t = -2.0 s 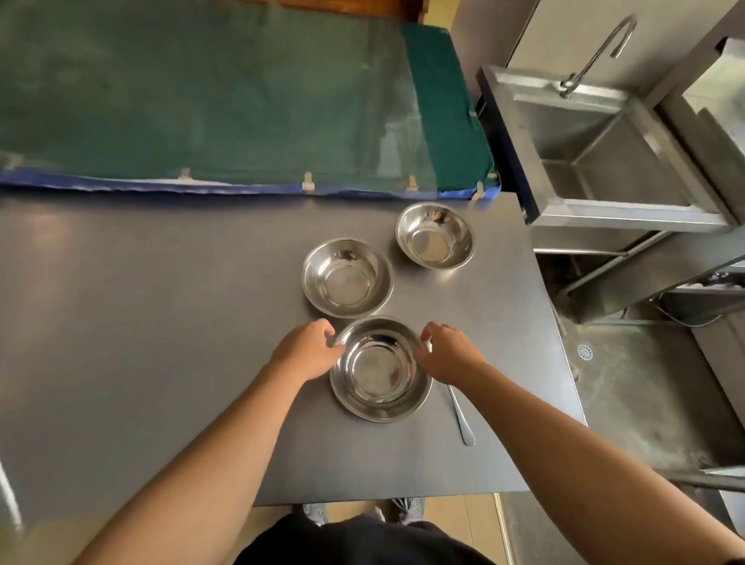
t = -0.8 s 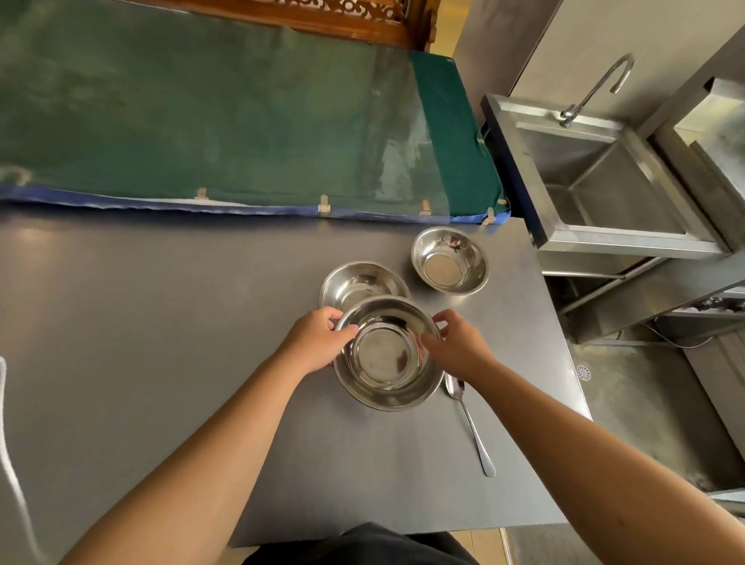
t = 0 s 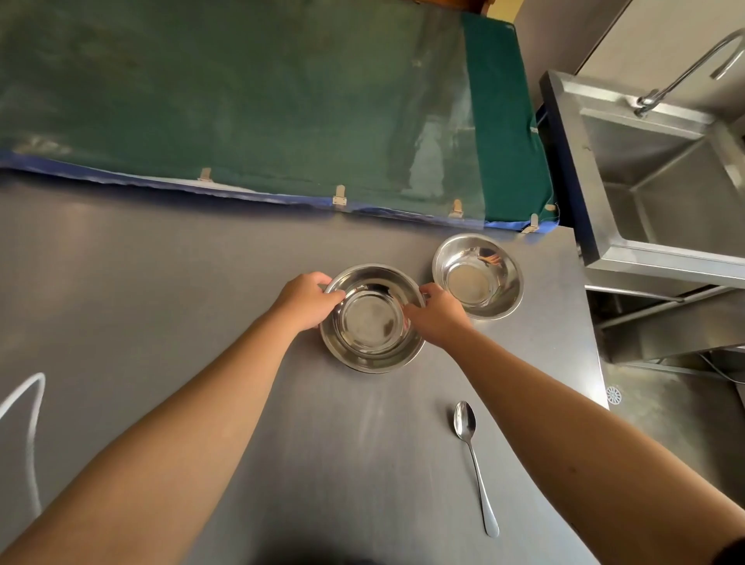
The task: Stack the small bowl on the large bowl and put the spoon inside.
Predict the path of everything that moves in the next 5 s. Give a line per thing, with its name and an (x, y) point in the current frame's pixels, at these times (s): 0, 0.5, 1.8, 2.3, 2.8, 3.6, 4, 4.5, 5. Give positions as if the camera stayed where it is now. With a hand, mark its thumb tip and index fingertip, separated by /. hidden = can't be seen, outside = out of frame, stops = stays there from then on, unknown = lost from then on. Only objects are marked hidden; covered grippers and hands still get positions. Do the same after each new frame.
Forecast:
steel bowl: (372, 318) (373, 317) (449, 272) (480, 271) (477, 274) (478, 278) (461, 310) (439, 362) (414, 387)
metal spoon: (476, 466) (476, 466) (476, 466) (476, 466) (476, 466) (476, 466) (461, 458) (461, 458) (480, 465)
left hand: (340, 292)/(336, 289) (339, 294)/(335, 290) (424, 249)/(423, 247) (447, 253)/(443, 239) (447, 258)/(448, 256) (433, 276)/(438, 251) (416, 316)/(420, 297) (390, 367)/(396, 337) (371, 392)/(368, 357)
right hand: (409, 304)/(418, 291) (410, 302)/(416, 295) (490, 266)/(492, 262) (518, 266)/(522, 265) (519, 267)/(517, 280) (497, 397)/(502, 394) (471, 455)/(481, 454) (473, 486)/(476, 483) (494, 509)/(499, 506)

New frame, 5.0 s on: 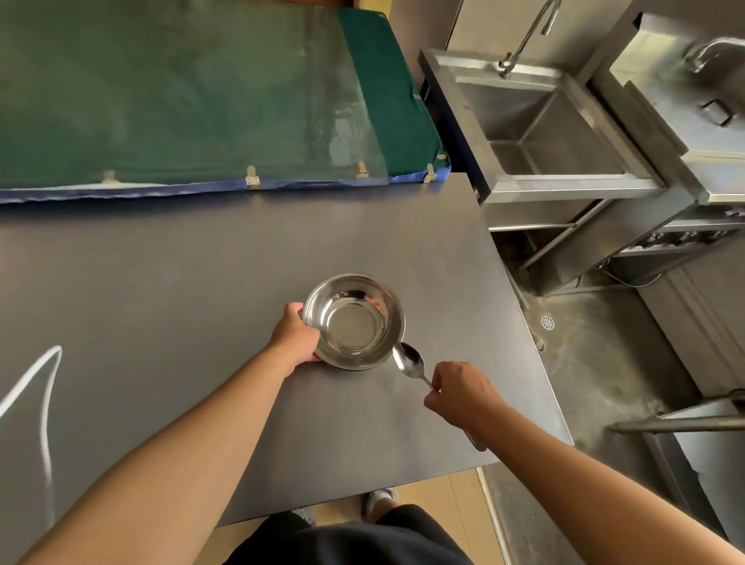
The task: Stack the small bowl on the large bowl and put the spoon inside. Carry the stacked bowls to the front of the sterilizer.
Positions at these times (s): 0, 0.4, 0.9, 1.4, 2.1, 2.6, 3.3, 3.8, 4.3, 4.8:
steel bowl: (353, 322) (348, 340) (352, 336) (352, 340) (392, 352) (613, 455) outside outside hidden hidden
metal spoon: (432, 387) (382, 351) (357, 353) hidden hidden hidden hidden hidden hidden hidden
left hand: (314, 333)/(307, 307) (312, 349)/(313, 332) (311, 351)/(312, 329) (325, 323)/(318, 308) (365, 325)/(361, 316) (598, 409)/(569, 382) outside outside outside unknown
right hand: (434, 395)/(439, 393) (382, 356)/(384, 353) (357, 359)/(364, 360) (384, 333)/(402, 329) (430, 354)/(444, 349) (679, 489)/(673, 473) outside outside unknown

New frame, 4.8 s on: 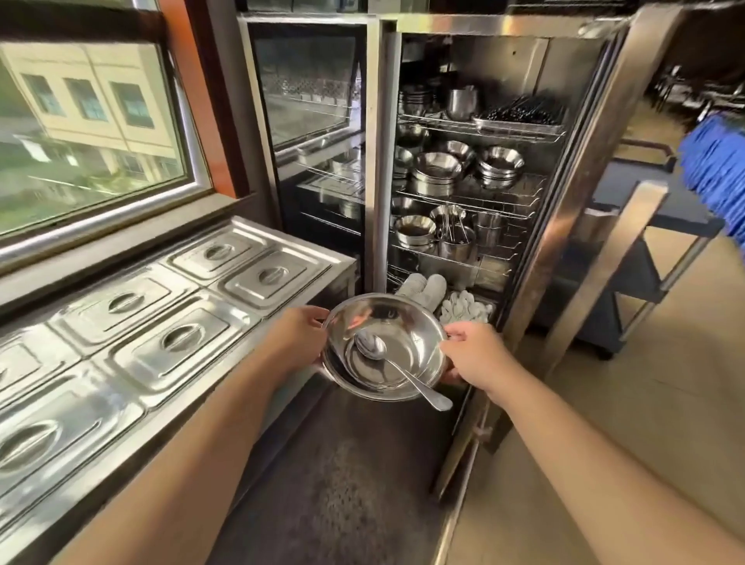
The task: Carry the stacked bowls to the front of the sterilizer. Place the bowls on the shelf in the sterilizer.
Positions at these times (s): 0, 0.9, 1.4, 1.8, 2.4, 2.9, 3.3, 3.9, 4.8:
steel bowl: (383, 347) (427, 217) (474, 194) (496, 195) (507, 198) stops
metal spoon: (402, 370) (402, 370) (402, 370) (402, 370) (402, 370) (402, 370) (508, 196) (503, 193) (467, 239)
left hand: (339, 331)/(334, 315) (401, 200)/(408, 203) (451, 185)/(453, 189) (479, 180)/(472, 189) (491, 186)/(488, 192) (496, 184)/(494, 189) (475, 203)/(477, 197) (453, 219)/(458, 200) (451, 219)/(458, 201)
right hand: (445, 347)/(433, 344) (459, 225)/(450, 223) (504, 205)/(496, 202) (524, 193)/(524, 196) (529, 195)/(533, 203) (528, 195)/(534, 197) (516, 192)/(525, 192) (507, 200)/(505, 203) (469, 240)/(466, 245)

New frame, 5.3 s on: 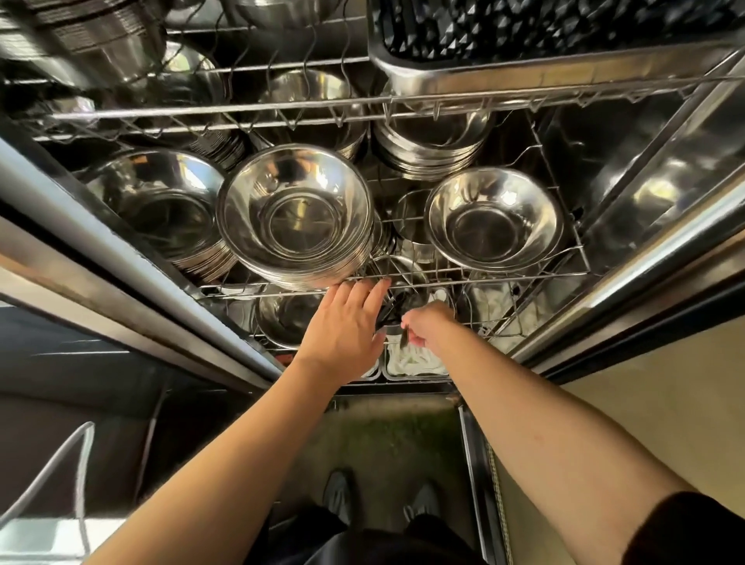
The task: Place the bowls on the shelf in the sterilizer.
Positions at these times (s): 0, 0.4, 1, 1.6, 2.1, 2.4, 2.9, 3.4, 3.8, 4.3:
steel bowl: (492, 219) (492, 219) (492, 219) (492, 219) (492, 216) (487, 218) (467, 226) (451, 229) (444, 230) (441, 232)
metal spoon: (405, 333) (389, 331) hidden hidden hidden hidden hidden hidden hidden hidden
left hand: (385, 327)/(380, 273) (383, 329)/(380, 275) (396, 325)/(387, 268) (453, 273)/(440, 233) (479, 278)/(452, 193) (483, 275)/(451, 197) (469, 281)/(424, 202) (449, 281)/(404, 206) (438, 284)/(402, 213) (435, 275)/(415, 236)
right hand: (410, 324)/(412, 325) (399, 316)/(399, 315) (410, 312)/(415, 322) (500, 270)/(507, 263) (488, 266)/(548, 201) (485, 268)/(546, 202) (468, 281)/(524, 210) (449, 283)/(506, 211) (444, 284)/(500, 211) (473, 279)/(487, 247)

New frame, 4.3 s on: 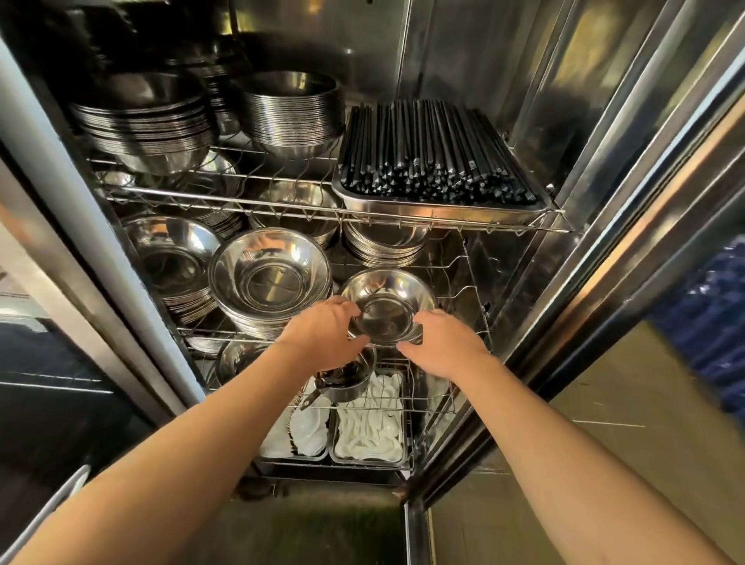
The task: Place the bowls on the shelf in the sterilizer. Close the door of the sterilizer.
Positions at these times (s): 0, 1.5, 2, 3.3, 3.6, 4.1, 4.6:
glass sterilizer door with steel frame: (634, 390) hidden outside (267, 546) (292, 403) (316, 268) (325, 261)

